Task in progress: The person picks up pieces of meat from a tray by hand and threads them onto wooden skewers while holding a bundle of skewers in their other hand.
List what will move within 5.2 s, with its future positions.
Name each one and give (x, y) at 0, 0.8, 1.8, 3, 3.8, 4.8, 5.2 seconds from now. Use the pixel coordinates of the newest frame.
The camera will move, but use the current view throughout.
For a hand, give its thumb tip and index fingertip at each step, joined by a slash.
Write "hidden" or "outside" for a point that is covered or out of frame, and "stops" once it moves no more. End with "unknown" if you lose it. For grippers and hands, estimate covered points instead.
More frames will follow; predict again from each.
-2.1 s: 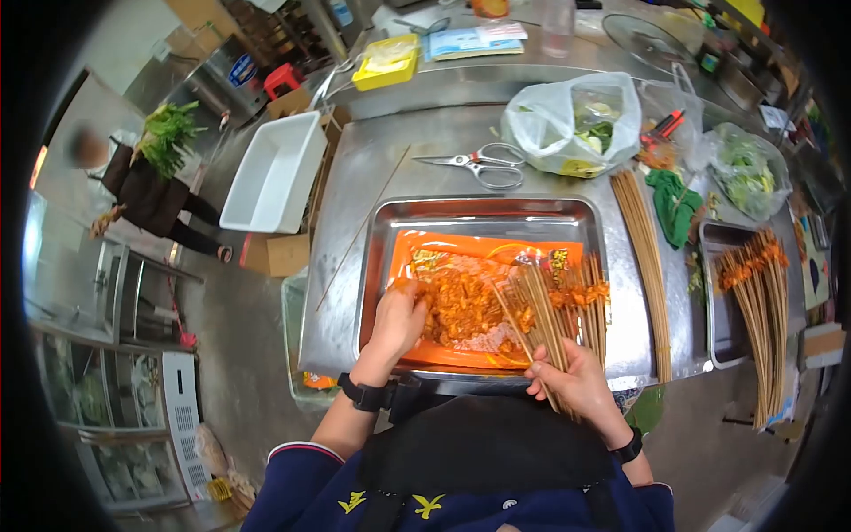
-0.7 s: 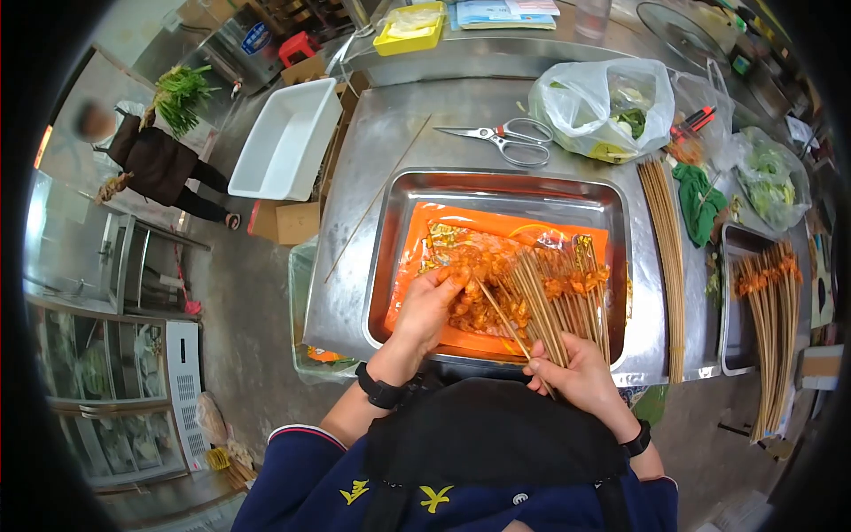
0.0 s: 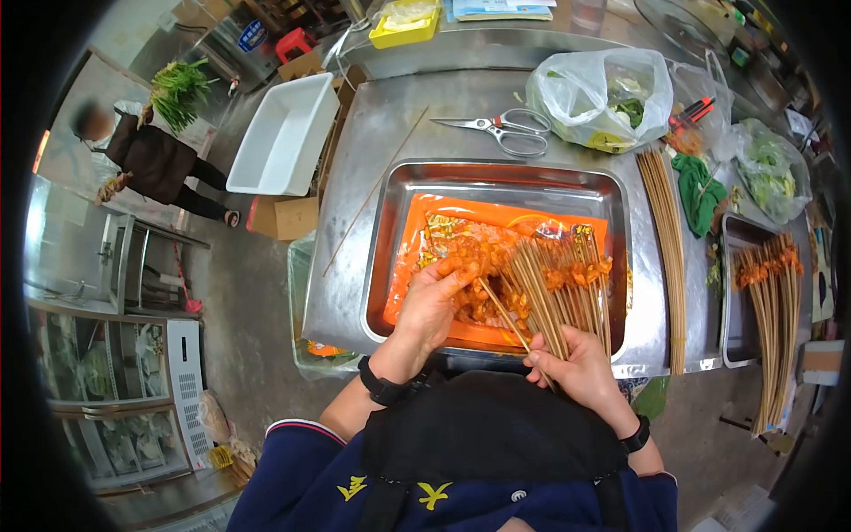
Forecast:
bundle of wooden skewers: (544, 305) (548, 301) (553, 300) (562, 297) (558, 294) (543, 305) (542, 304)
marinated meat piece: (465, 267) (500, 294) (520, 281) hidden hidden hidden hidden
marinated meat piece: hidden hidden hidden hidden (448, 300) (450, 264) (464, 265)
single wooden skewer: hidden hidden hidden (535, 310) (530, 311) (510, 318) (511, 322)
left hand: (468, 270)/(476, 261) (497, 287)/(505, 287) (532, 284)/(535, 292) (478, 264)/(482, 264) (449, 311)/(449, 302) (458, 265)/(467, 256) (462, 267)/(472, 258)
right hand: (534, 354)/(534, 348) (538, 351)/(539, 339) (552, 349)/(545, 339) (546, 342)/(546, 323) (547, 342)/(543, 325) (535, 353)/(528, 335) (535, 354)/(529, 337)

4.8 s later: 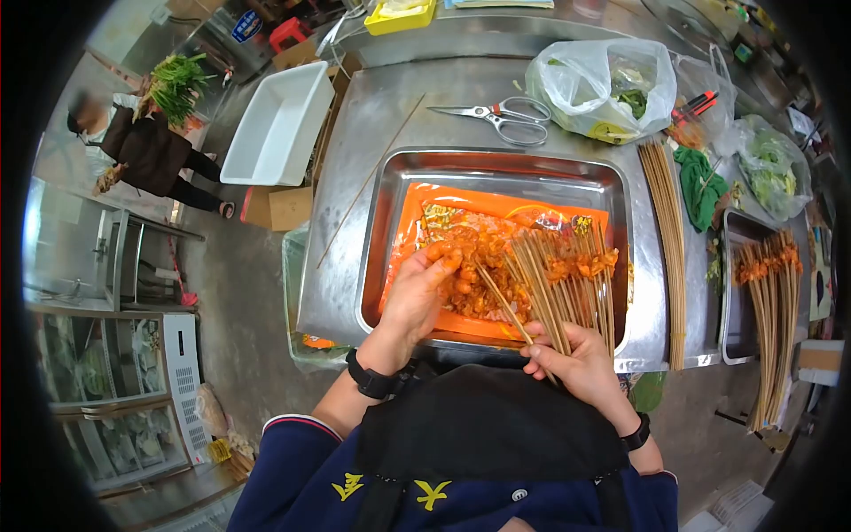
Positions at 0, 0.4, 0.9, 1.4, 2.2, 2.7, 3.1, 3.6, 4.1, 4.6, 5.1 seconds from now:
bundle of wooden skewers: (544, 299) (543, 297) (548, 297) (568, 296) (541, 294) (557, 293) (562, 294) (557, 294) (545, 300) stops
marinated meat piece: (448, 257) (462, 257) (483, 277) (522, 291) hidden hidden hidden hidden hidden hidden hidden
marinated meat piece: hidden hidden hidden hidden hidden hidden hidden (448, 286) (464, 254) stops
single wooden skewer: (509, 313) (511, 316) (518, 322) (541, 326) hidden hidden hidden hidden hidden hidden hidden
single wooden skewer: hidden hidden hidden hidden hidden (530, 318) (529, 304) (524, 305) (509, 307) stops
left hand: (456, 257)/(465, 248) (461, 259)/(471, 250) (480, 280)/(490, 276) (513, 282)/(521, 285) (516, 275)/(524, 272) (494, 267)/(507, 261) (451, 254)/(456, 245) (451, 299)/(455, 283) (458, 260)/(467, 247) (454, 253)/(462, 246) (460, 257)/(468, 249)
right hand: (535, 348)/(528, 330) (535, 349)/(529, 332) (537, 348)/(529, 330) (559, 340)/(552, 329) (539, 340)/(527, 330) (543, 341)/(537, 320) (546, 341)/(543, 318) (543, 343)/(541, 319) (537, 350)/(530, 329) stops

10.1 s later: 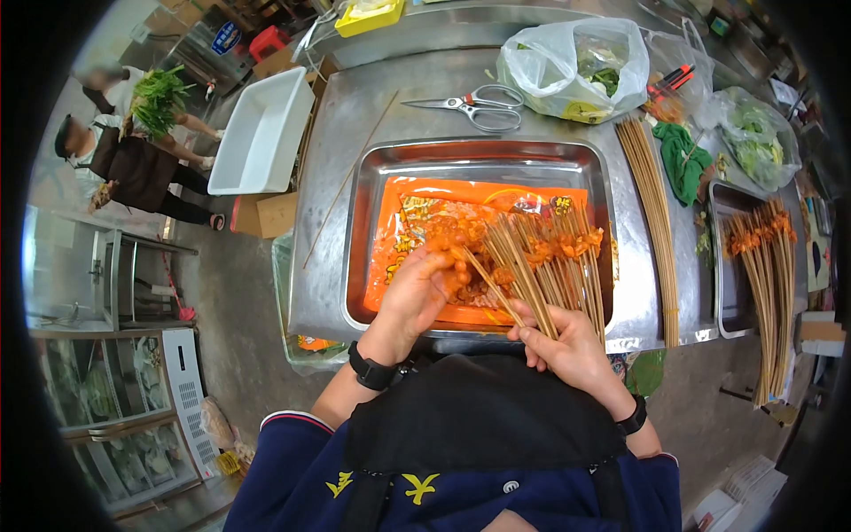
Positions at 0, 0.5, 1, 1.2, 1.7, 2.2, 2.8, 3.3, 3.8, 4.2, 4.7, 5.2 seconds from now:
marinated meat piece: (449, 246) (449, 245) (449, 242) (450, 241) (451, 241) (451, 244) (462, 245) (457, 243) (457, 242) (454, 243) (460, 240) (478, 253)
single wooden skewer: (495, 287) (490, 289) (492, 289) (492, 290) (494, 288) (494, 288) (500, 291) (496, 287) (496, 284) (499, 289) (503, 287) (515, 298)
left hand: (448, 253)/(459, 234) (447, 248)/(457, 229) (443, 244)/(453, 227) (444, 246)/(453, 230) (442, 243)/(449, 228) (447, 245)/(454, 230) (468, 251)/(477, 236) (456, 245)/(463, 228) (458, 247)/(470, 236) (456, 252)/(468, 240) (458, 248)/(468, 234) (478, 256)/(487, 241)

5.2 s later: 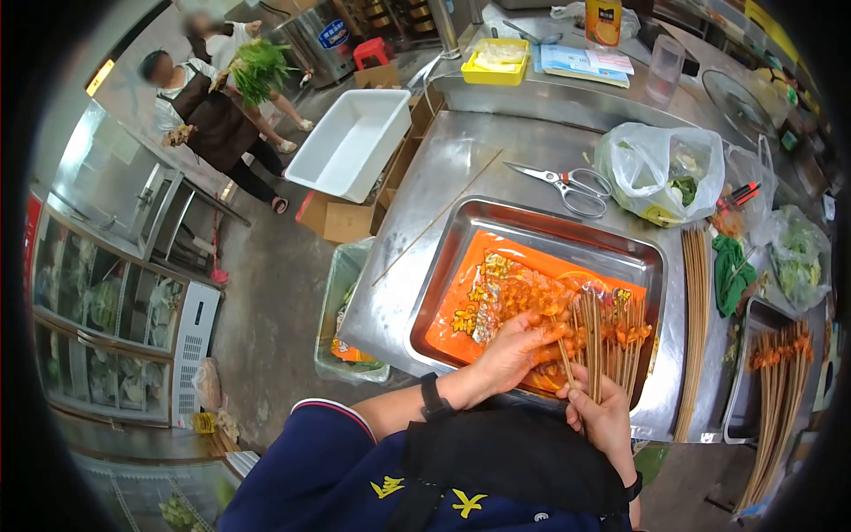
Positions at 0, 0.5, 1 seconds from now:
marinated meat piece: (552, 323) (542, 308) (545, 310)
left hand: (552, 326)/(561, 315) (538, 311)/(545, 302) (536, 308)/(545, 305)

